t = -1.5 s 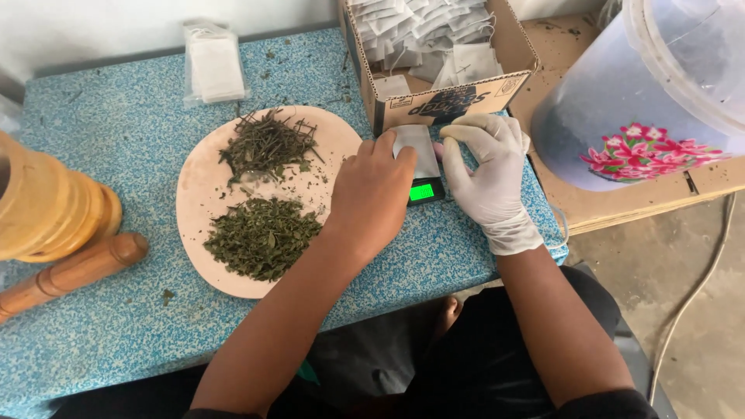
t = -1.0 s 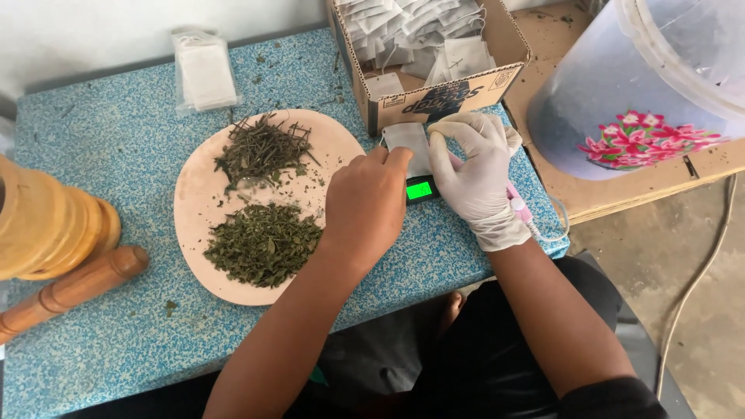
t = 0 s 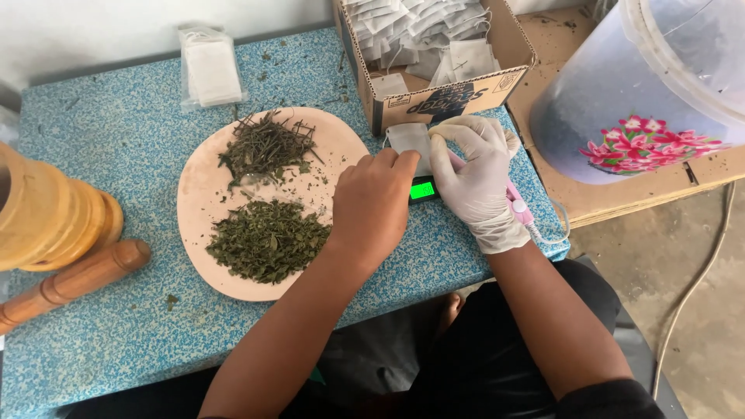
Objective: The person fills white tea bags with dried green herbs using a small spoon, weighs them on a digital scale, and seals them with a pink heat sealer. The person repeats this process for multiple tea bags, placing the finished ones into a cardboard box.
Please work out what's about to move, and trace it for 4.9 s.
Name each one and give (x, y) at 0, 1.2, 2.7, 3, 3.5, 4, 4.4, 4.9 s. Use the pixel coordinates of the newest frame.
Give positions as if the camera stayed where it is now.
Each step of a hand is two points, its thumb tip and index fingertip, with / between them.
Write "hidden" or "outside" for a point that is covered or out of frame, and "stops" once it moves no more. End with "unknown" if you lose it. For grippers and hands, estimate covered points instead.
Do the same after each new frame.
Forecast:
filled white tea bag: (411, 144) (411, 148) (396, 135) (408, 143) (415, 159) stops
pink heat sealer: (510, 191) (510, 191) (458, 125) (449, 142) (442, 148) (436, 149) stops
left hand: (391, 186)/(410, 161) (392, 172)/(401, 156) (371, 138)/(381, 98) (381, 146)/(404, 113) (396, 157)/(424, 136) (395, 157)/(416, 137) stops
right hand: (437, 137)/(430, 132) (415, 159)/(421, 142) (441, 126)/(461, 94) (438, 156)/(459, 109) (433, 167)/(451, 117) (431, 164)/(441, 121) (431, 165)/(439, 124) (428, 167)/(437, 126)

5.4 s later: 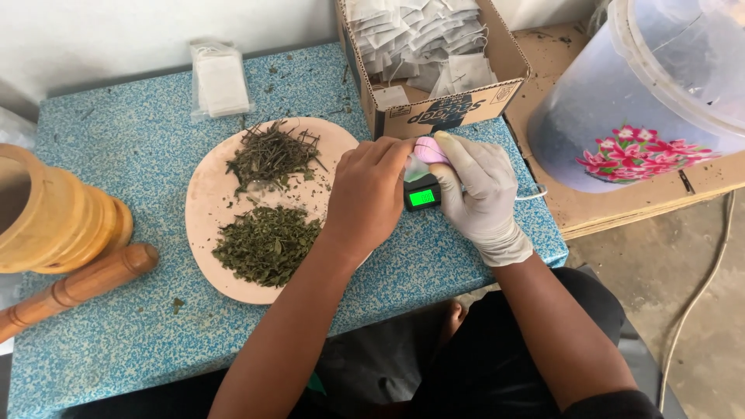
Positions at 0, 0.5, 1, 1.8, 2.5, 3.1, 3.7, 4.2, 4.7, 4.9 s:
filled white tea bag: (416, 168) (400, 171) (395, 163) (405, 155) (406, 153) (408, 151) (411, 146) stops
pink heat sealer: (432, 151) (431, 152) (435, 155) (440, 146) (439, 143) (442, 139) (446, 135) (447, 133) stops
left hand: (400, 166)/(415, 147) (429, 162)/(429, 133) (416, 152)/(418, 128) (414, 165)/(407, 122) (416, 165)/(410, 128) (415, 166)/(408, 126) (415, 166)/(405, 129) (414, 165)/(404, 131) (412, 164)/(398, 127) (411, 166)/(397, 128)
right hand: (431, 166)/(439, 135) (431, 167)/(436, 137) (418, 174)/(436, 124) (429, 152)/(428, 141) (432, 151)/(433, 145) (435, 149)/(436, 142) (439, 146)/(443, 142) (439, 145)/(443, 141) (446, 143)/(448, 141) (446, 143)/(448, 141)

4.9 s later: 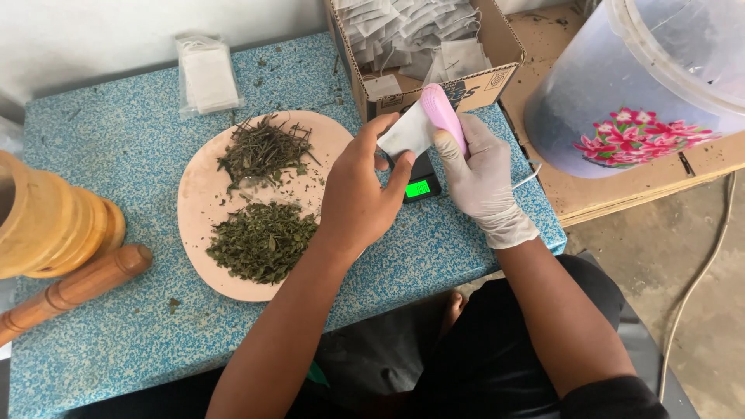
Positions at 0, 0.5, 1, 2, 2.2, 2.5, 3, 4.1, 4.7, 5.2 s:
filled white tea bag: (405, 133) (406, 132) (407, 132) (403, 132) (404, 137) (401, 140) (392, 145) stops
pink heat sealer: (446, 120) (447, 119) (448, 120) (442, 125) (442, 126) (438, 133) (430, 143) (428, 148) stops
left hand: (404, 157)/(389, 119) (405, 158)/(390, 120) (400, 158)/(388, 123) (403, 156)/(389, 118) (410, 156)/(391, 112) (406, 154)/(393, 110) (412, 153)/(390, 105) (400, 144)/(393, 131) (405, 150)/(399, 122) (409, 149)/(404, 122)
right hand: (439, 133)/(442, 130) (444, 130)/(443, 128) (444, 132)/(441, 129) (435, 136)/(436, 130) (435, 136)/(436, 130) (429, 140)/(425, 137) (422, 152)/(416, 151) (423, 158)/(415, 157) stops

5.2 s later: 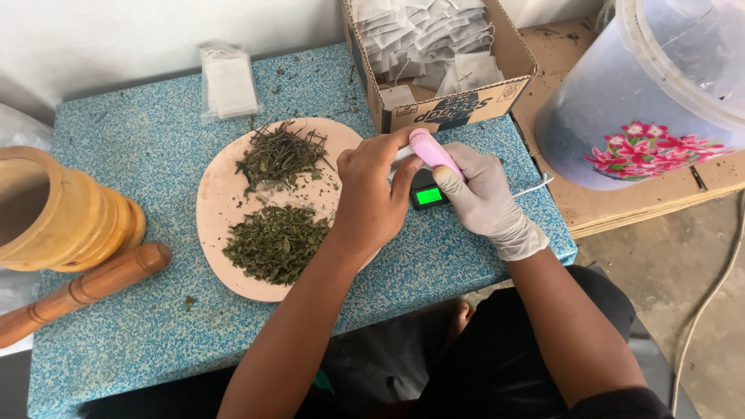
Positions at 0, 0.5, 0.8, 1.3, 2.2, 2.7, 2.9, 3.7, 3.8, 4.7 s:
filled white tea bag: (403, 155) (402, 155) (402, 168) (399, 170) (397, 167) (412, 150) (415, 147) (423, 142) (426, 140) (420, 147)
pink heat sealer: (438, 156) (436, 157) (436, 157) (437, 159) (429, 150) (447, 137) (453, 133) (457, 128) (461, 126) (452, 135)
left hand: (424, 156)/(419, 130) (421, 157)/(415, 129) (440, 166)/(422, 135) (438, 164)/(417, 137) (438, 160)/(409, 133) (425, 151)/(403, 117) (427, 152)/(405, 116) (426, 154)/(411, 129) (424, 155)/(406, 127) (404, 159)/(411, 119)
right hand: (435, 166)/(425, 166) (432, 167)/(421, 166) (426, 168)/(417, 170) (427, 169)/(418, 164) (437, 154)/(420, 161) (460, 149)/(440, 169) (469, 143)/(449, 169) (473, 138)/(454, 168) (476, 137)/(458, 164) (468, 141)/(450, 170)

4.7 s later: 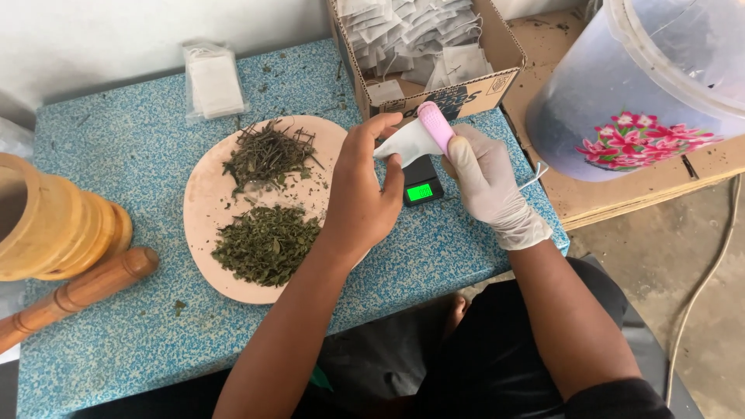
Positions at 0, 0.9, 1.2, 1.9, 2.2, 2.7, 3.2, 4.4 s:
filled white tea bag: (407, 143) (409, 161) (411, 168) (402, 153) (403, 157) (400, 150) (404, 150) (335, 56)
pink heat sealer: (440, 130) (440, 160) (447, 169) (464, 139) (460, 149) (443, 140) (427, 152) (427, 152)
left hand: (392, 156)/(397, 115) (409, 150)/(406, 148) (403, 155)/(395, 120) (387, 149)/(364, 121) (389, 151)/(377, 166) (386, 145)/(376, 160) (382, 149)/(382, 154) (346, 114)/(333, 60)
right hand: (456, 136)/(439, 166) (447, 143)/(440, 188) (446, 141)/(442, 193) (447, 143)/(470, 140) (433, 161)/(464, 138) (443, 156)/(442, 158) (429, 160)/(428, 154) (353, 68)/(353, 63)

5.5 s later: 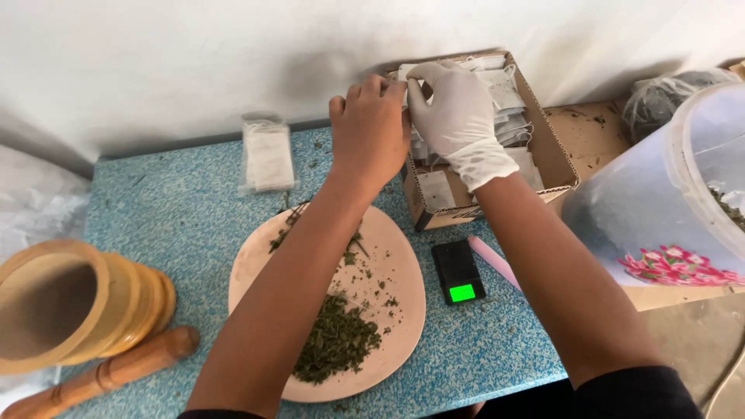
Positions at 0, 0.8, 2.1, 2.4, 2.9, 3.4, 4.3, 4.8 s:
filled white tea bag: (406, 84) (509, 25) stops
plastic pack of empty tea bags: (268, 154) (268, 154) (332, 92) stops
left hand: (398, 117)/(402, 85) (341, 136)/(334, 115) (339, 131)/(332, 124) (333, 123)/(323, 124) (329, 121)/(326, 129) (323, 124)/(327, 129) (334, 124)/(331, 127) (322, 124)/(319, 133)
right hand: (412, 81)/(408, 76) (360, 122)/(356, 110) (345, 111)/(347, 110) (345, 122)/(342, 121) (337, 119)/(335, 120) (344, 119)/(341, 118) (348, 110)/(354, 114) (355, 105)/(361, 109)

